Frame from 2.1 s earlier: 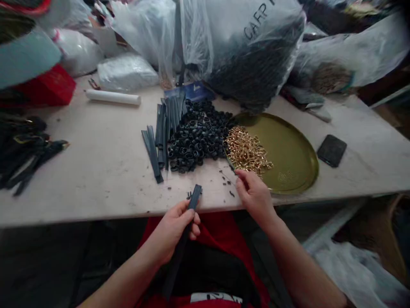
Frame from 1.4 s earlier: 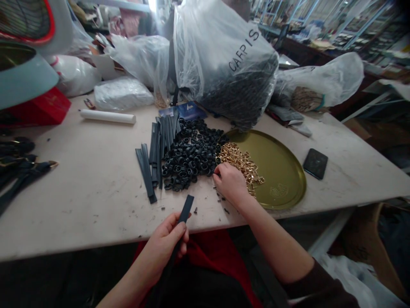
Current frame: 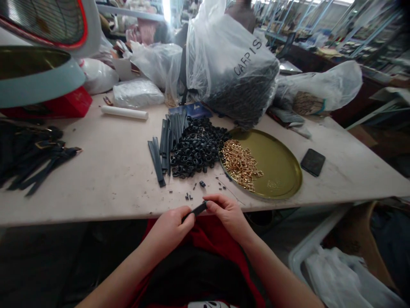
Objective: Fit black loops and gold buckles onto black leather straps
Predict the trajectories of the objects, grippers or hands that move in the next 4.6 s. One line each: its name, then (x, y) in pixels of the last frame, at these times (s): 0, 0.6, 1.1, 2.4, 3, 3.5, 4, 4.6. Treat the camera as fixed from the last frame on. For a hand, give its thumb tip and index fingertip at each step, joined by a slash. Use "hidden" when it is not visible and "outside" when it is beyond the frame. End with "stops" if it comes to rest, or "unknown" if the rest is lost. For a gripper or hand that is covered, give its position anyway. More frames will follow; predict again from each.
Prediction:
black leather strap: (195, 212) (193, 209) (200, 197) (196, 217) (198, 216) (202, 225) (197, 234) (198, 236)
gold buckle: hidden hidden hidden (192, 217) (193, 220) (196, 233) (192, 243) (192, 239)
left hand: (196, 215)/(193, 229) (195, 213)/(192, 224) (204, 199)/(201, 208) (194, 227)/(198, 234) (199, 219)/(195, 227) (201, 233)/(199, 242) (198, 241)/(193, 253) (198, 242)/(191, 254)
right hand: (207, 205)/(204, 201) (235, 173)/(232, 174) (235, 169)/(232, 168) (196, 219)/(197, 217) (200, 212)/(201, 219) (203, 225)/(204, 226) (195, 254)/(196, 243) (198, 240)/(203, 239)

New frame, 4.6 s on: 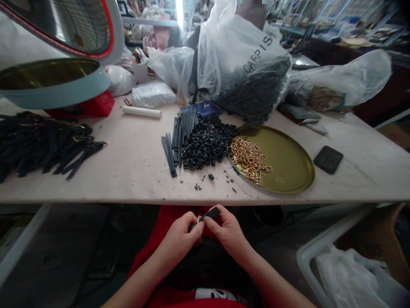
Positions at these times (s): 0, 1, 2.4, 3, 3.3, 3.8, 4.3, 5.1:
black leather strap: (205, 217) (197, 198) (198, 212) (202, 217) (198, 220) (105, 174) (113, 166) (113, 166)
black leather strap: hidden hidden hidden hidden hidden (163, 156) (164, 152) (185, 219)
small black loop: (211, 177) (204, 193) (201, 212) (202, 216) hidden hidden hidden hidden
gold buckle: (200, 219) hidden (211, 203) (214, 211) (211, 216) (163, 177) (128, 149) (128, 149)
left hand: (205, 222)/(199, 232) (203, 196)/(200, 204) (202, 214)/(207, 205) (202, 217)/(204, 203) (205, 226)/(203, 241) (140, 153)/(137, 150) (167, 141)/(165, 143) (189, 196)/(184, 199)
right hand: (205, 220)/(209, 221) (205, 191)/(208, 190) (206, 205)/(204, 200) (206, 209)/(205, 213) (202, 218)/(193, 218) (204, 183)/(201, 180) (208, 180)/(203, 177) (210, 185)/(211, 184)

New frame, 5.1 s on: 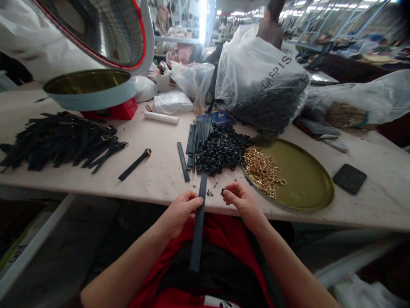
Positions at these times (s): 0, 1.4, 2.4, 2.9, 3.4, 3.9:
black leather strap: (199, 222) (185, 230) (218, 209) (215, 196) (220, 192) (215, 205)
small black loop: (223, 192) (228, 209) (216, 212) hidden hidden hidden
gold buckle: hidden hidden hidden hidden (239, 196) (227, 208)
left hand: (205, 200)/(199, 203) (207, 216)/(207, 215) (219, 210)/(215, 201) (218, 198)/(215, 205) (237, 194)/(235, 198) (227, 212)/(225, 216)
right hand: (225, 192)/(226, 191) (230, 207)/(225, 204) (231, 205)/(233, 187) (262, 173)/(259, 175) (244, 203)/(236, 200) (232, 215)/(228, 205)

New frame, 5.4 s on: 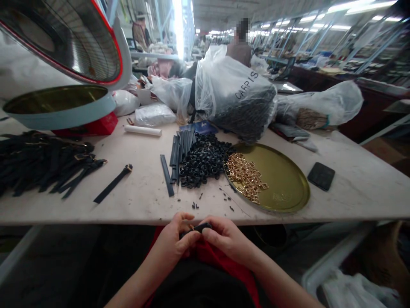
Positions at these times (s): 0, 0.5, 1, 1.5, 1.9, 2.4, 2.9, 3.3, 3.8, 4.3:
black leather strap: (197, 229) (186, 210) (190, 205) (198, 231) (195, 241) (197, 231) (197, 233) (201, 245) (203, 260) (203, 259)
gold buckle: (191, 228) hidden hidden hidden hidden (195, 227) (209, 224) (218, 234) hidden hidden
small black loop: hidden hidden (204, 198) (208, 227) (202, 236) (200, 230) (203, 230) (205, 242) (205, 261) (204, 259)
left hand: (200, 231)/(197, 228) (189, 210)/(189, 218) (196, 203)/(195, 212) (203, 231)/(203, 241) (201, 242)/(205, 246) (198, 231)/(197, 226) (203, 234)/(199, 237) (206, 249)/(204, 245) (208, 266)/(206, 259) (203, 265)/(206, 256)
right hand: (202, 228)/(201, 235) (207, 181)/(207, 183) (201, 195)/(201, 203) (209, 222)/(200, 225) (203, 237)/(197, 235) (207, 220)/(206, 230) (205, 227)/(204, 231) (206, 234)/(206, 234) (208, 257)/(208, 255) (209, 256)/(206, 260)

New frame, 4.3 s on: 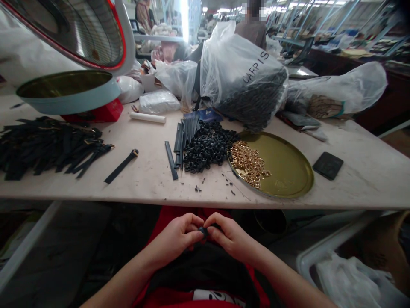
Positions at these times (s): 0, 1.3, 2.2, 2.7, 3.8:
black leather strap: (203, 232) (194, 180) stops
black leather strap: (171, 160) (170, 162) (190, 219) (198, 197) (206, 204)
small black loop: hidden hidden hidden (212, 182) (209, 200)
left hand: (203, 236)/(206, 230) (175, 156)/(175, 161) (198, 211)/(206, 197) (204, 193)/(203, 200) (205, 207)/(208, 211)
right hand: (209, 229)/(206, 233) (211, 178)/(210, 179) (219, 168)/(220, 169) (215, 181)/(212, 179) (211, 201)/(211, 192)

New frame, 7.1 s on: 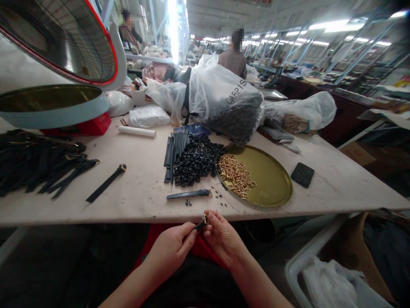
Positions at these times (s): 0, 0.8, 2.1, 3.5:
black leather strap: (198, 227) (198, 232) (199, 230) (191, 216)
left hand: (197, 233)/(200, 242) (197, 236)/(198, 248) (201, 231)/(201, 229) (197, 216)/(192, 226)
right hand: (210, 215)/(209, 213) (207, 220)/(203, 213) (210, 217)/(205, 227) (226, 177)/(226, 177)

